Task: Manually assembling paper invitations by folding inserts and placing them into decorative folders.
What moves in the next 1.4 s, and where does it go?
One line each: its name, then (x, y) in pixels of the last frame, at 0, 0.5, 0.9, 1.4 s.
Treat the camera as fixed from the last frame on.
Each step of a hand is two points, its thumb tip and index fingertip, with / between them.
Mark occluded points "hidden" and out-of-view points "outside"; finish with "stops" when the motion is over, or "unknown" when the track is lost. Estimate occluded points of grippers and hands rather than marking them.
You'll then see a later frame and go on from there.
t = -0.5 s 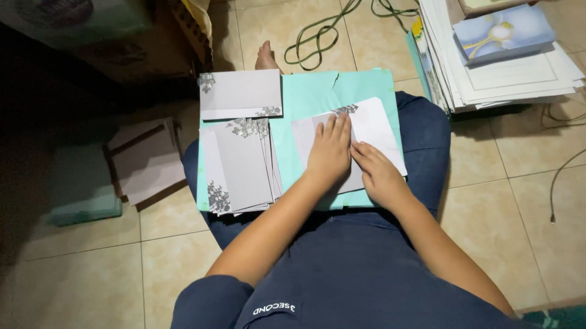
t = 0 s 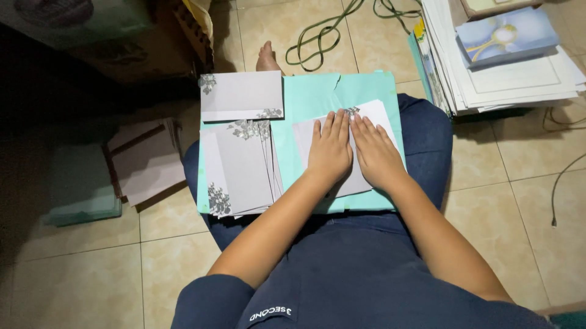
right hand: (359, 145)/(351, 120) (355, 137)/(349, 114) (365, 164)/(358, 140) (371, 174)/(363, 150)

